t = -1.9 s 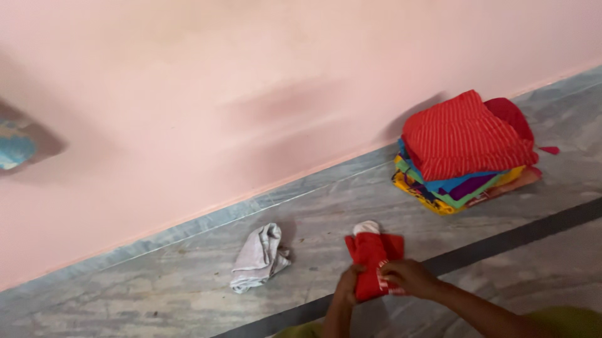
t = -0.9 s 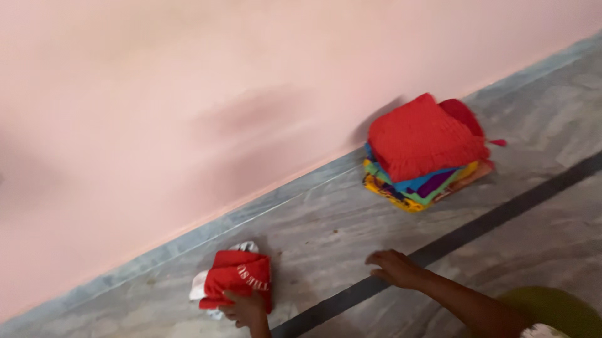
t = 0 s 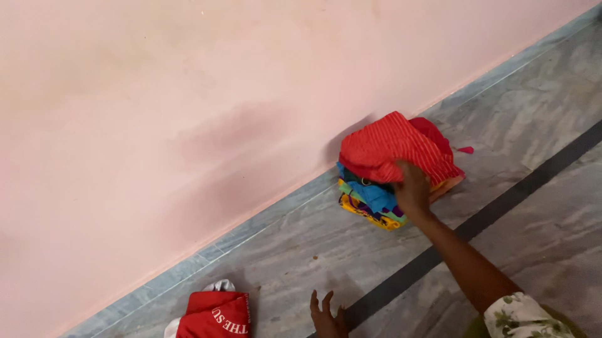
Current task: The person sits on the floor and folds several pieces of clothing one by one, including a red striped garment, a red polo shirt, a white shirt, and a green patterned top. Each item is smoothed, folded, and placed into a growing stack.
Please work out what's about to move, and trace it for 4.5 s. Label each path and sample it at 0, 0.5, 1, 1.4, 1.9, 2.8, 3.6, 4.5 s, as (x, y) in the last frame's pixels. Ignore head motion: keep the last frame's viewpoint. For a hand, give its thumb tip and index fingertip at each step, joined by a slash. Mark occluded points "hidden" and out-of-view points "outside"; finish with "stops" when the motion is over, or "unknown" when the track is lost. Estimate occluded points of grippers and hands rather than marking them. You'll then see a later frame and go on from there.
red striped garment: (397, 150) (506, 138) (356, 264) (355, 279) (341, 296) (331, 288) (327, 285) (312, 275)
left hand: (341, 307)/(329, 290) (342, 307)/(334, 295) (293, 300)/(299, 301) (317, 290)/(305, 289) (317, 288)/(317, 291) outside/(323, 307) (292, 291)/(285, 283) (385, 334)/(355, 295)
right hand: (392, 179)/(397, 163) (562, 144)/(567, 130) (386, 295)/(380, 285) (381, 292)/(383, 273) outside/(360, 310) (377, 266)/(368, 255) (375, 273)/(371, 262) (370, 298)/(362, 265)

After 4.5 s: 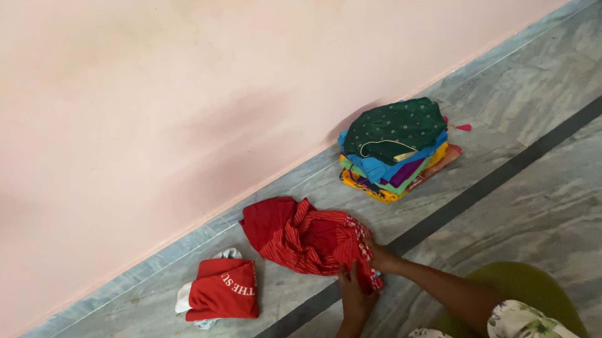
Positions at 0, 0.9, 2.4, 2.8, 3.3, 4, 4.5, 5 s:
red striped garment: (312, 240) (306, 240) (303, 239) (303, 239) (304, 240) (306, 246) (312, 252) (368, 245)
left hand: (379, 293)/(353, 259) (341, 278)/(332, 266) (343, 278)/(319, 269) (350, 286)/(346, 280) (353, 289)/(352, 283) (365, 286)/(359, 280) (385, 308)/(359, 274) (362, 318)/(360, 298)
right hand: (366, 263)/(359, 233) (358, 290)/(356, 277) (363, 276)/(350, 262) (359, 279)/(348, 265) (358, 276)/(352, 268) (374, 270)/(356, 257) (384, 284)/(374, 272) (474, 187)/(473, 178)

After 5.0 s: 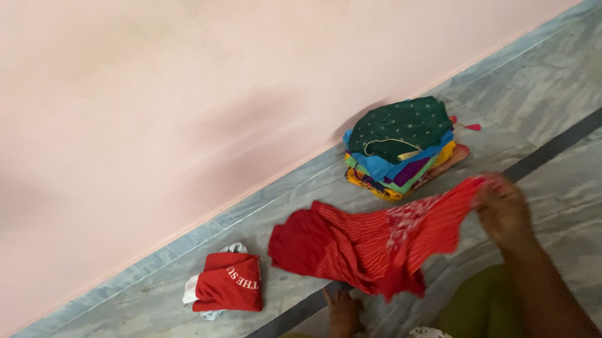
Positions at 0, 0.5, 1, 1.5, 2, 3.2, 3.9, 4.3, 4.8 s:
red striped garment: (372, 244) (407, 242) (427, 248) (398, 193) (344, 232) (332, 228) (326, 228) (331, 233) (337, 238)
left hand: (363, 316)/(362, 296) (407, 307)/(414, 264) (336, 309)/(324, 289) (257, 207)/(263, 192) (333, 286)/(312, 269) (393, 298)/(393, 287) (399, 286)/(365, 267) (344, 299)/(344, 295) (316, 280)/(317, 271)
right hand: (480, 190)/(480, 181) (520, 185)/(522, 196) (571, 172)/(561, 169) (594, 172)/(586, 168) (412, 244)/(405, 234) (415, 217)/(413, 207) (377, 257)/(375, 243) (407, 233)/(405, 221) (449, 305)/(432, 292)

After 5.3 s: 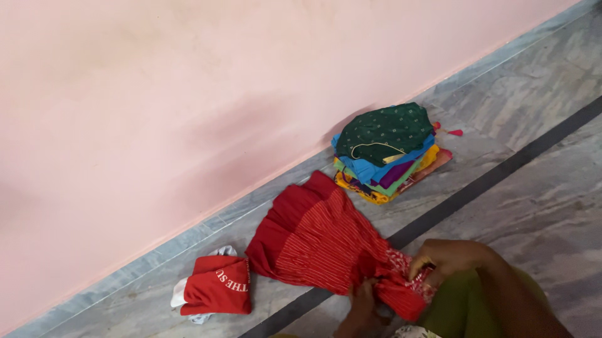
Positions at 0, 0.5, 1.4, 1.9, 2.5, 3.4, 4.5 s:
red striped garment: (329, 244) (314, 241) (332, 267) (348, 269) (355, 278) (342, 273) (215, 282)
left hand: (390, 295)/(378, 276) (357, 272)/(358, 277) (291, 276)/(282, 285) (310, 258)/(308, 256) (315, 265)/(340, 265) (319, 263)/(325, 259) (205, 309)/(198, 312)
right hand: (428, 292)/(412, 281) (359, 251)/(350, 225) (372, 324)/(356, 312) outside/(371, 336) (348, 238)/(343, 223) (343, 244)/(339, 254) (344, 242)/(348, 249)

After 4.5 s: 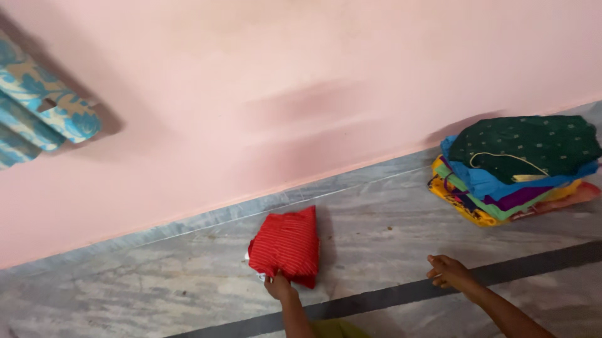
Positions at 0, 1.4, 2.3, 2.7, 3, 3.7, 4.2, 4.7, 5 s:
red striped garment: (286, 245) (279, 269) stops
dark green patterned top: (523, 146) (542, 152) (433, 290) (423, 283) (415, 311) (389, 281) (393, 275) (404, 265) (409, 271)
left hand: (273, 265)/(265, 265) (390, 276)/(390, 264) (413, 283)/(415, 271) (397, 284)/(409, 274) (380, 308)/(404, 301) (366, 261)/(383, 260) (424, 307)/(400, 265) (359, 258)/(356, 250) (345, 267)/(338, 262)
right hand: (427, 254)/(427, 263) (569, 168)/(572, 158) (464, 266)/(481, 238) (427, 317)/(433, 286) (443, 286)/(450, 267) (408, 337)/(399, 285) (418, 289)/(405, 263) (449, 252)/(448, 239) (488, 240)/(490, 230)

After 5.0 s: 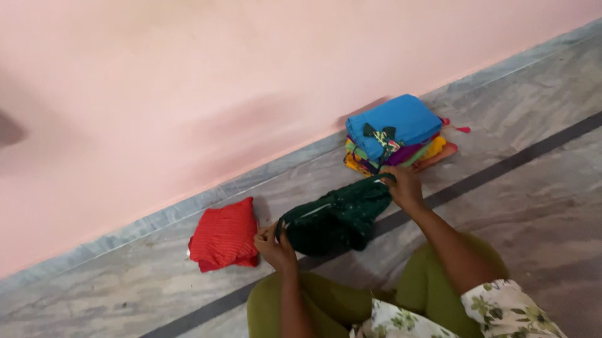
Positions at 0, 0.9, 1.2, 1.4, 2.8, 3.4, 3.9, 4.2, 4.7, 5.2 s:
dark green patterned top: (334, 218) (339, 236) (335, 223) (338, 220) (344, 234) (350, 236) (355, 218) (363, 207) (336, 220) (354, 201)
left hand: (281, 226)/(274, 223) (268, 212)/(263, 220) (270, 213)/(267, 216) (276, 209)/(269, 209) (330, 210)/(325, 202) (329, 216)/(324, 210) (335, 225)/(335, 213) (352, 235)/(353, 225) (356, 234)/(342, 225) (305, 246)/(299, 249)
right hand: (384, 179)/(385, 171) (373, 175)/(376, 175) (372, 180)/(378, 176) (372, 181)/(378, 177) (338, 204)/(334, 203) (338, 212)/(335, 205) (359, 180)/(359, 173) (371, 169)/(376, 164) (336, 217)/(342, 207) (390, 158)/(396, 154)

